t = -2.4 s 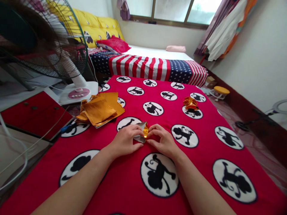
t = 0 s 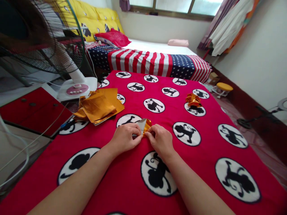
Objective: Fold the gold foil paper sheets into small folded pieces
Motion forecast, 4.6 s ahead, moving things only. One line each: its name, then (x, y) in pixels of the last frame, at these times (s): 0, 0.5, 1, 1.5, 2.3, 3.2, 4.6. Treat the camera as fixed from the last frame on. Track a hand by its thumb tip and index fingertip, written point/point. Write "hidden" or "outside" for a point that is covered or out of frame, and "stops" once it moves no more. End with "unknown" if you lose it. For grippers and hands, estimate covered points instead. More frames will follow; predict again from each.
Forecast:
left hand: (141, 135)/(140, 140) (140, 136)/(140, 137) (142, 136)/(145, 137) (143, 135)/(145, 137) (137, 131)/(141, 134) (140, 134)/(141, 135) (140, 131)/(138, 132)
right hand: (147, 132)/(149, 134) (147, 132)/(149, 135) (147, 131)/(151, 131) (148, 130)/(150, 129) (147, 129)/(142, 131) (147, 135)/(145, 134) (146, 134)/(145, 134)

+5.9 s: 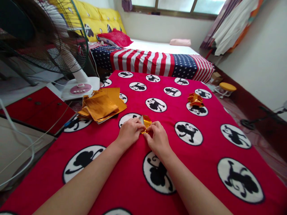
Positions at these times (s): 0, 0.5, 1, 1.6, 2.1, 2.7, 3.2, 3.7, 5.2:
small folded gold foil paper: (145, 123) (142, 124) (142, 128) (143, 128) (143, 129) (144, 129) (145, 128) (145, 127) (146, 126)
left hand: (142, 128)/(146, 130) (130, 119)/(136, 118) (132, 126)/(137, 124) (137, 128)/(140, 123) (138, 128)/(141, 129) (139, 130)/(143, 131) (137, 133)/(144, 132) (138, 130)/(142, 131) (141, 124)/(139, 126)
right hand: (146, 133)/(147, 133) (148, 133)/(147, 133) (154, 129)/(150, 131) (153, 130)/(149, 131) (152, 130)/(151, 131) (153, 129)/(150, 131) (152, 133)/(148, 134) (152, 133)/(149, 132) (154, 128)/(153, 128)

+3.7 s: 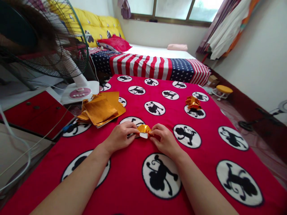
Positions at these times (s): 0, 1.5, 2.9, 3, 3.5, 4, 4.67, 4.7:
left hand: (137, 134)/(141, 135) (140, 127)/(138, 129) (140, 125)/(137, 127) (140, 126)/(137, 127) (141, 128)/(138, 129) (142, 126)/(142, 129) stops
right hand: (151, 137)/(148, 135) (153, 131)/(152, 132) (152, 130)/(153, 131) (152, 130)/(153, 131) (150, 129)/(150, 128) (150, 129)/(150, 131) (147, 129)/(148, 129) (147, 129)/(148, 129)

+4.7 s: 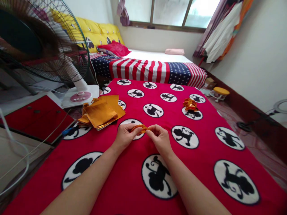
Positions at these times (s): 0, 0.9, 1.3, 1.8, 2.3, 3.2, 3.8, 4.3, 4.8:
small folded gold foil paper: (143, 128) (146, 128) (148, 127) (147, 128) (147, 135) (145, 126) (145, 127) stops
left hand: (143, 128)/(142, 131) (143, 129)/(142, 132) (142, 129)/(141, 135) (141, 128)/(141, 134) (146, 133)/(145, 136) (140, 124)/(138, 132) (146, 132)/(146, 124) (141, 127)/(141, 129) (141, 125)/(141, 128)
right hand: (146, 130)/(146, 131) (152, 127)/(152, 131) (155, 127)/(155, 130) (152, 127)/(152, 130) (147, 131)/(148, 133) (149, 128)/(150, 134) (151, 126)/(154, 134) (150, 127)/(150, 131) (152, 126)/(151, 130)

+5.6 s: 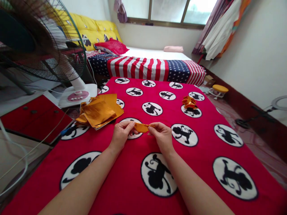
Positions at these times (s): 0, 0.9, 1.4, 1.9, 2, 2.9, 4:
left hand: (136, 122)/(138, 128) (141, 128)/(142, 125) (137, 128)/(141, 125) (137, 126)/(136, 129) (138, 126)/(136, 128) (140, 123)/(137, 126) (142, 121)/(139, 129)

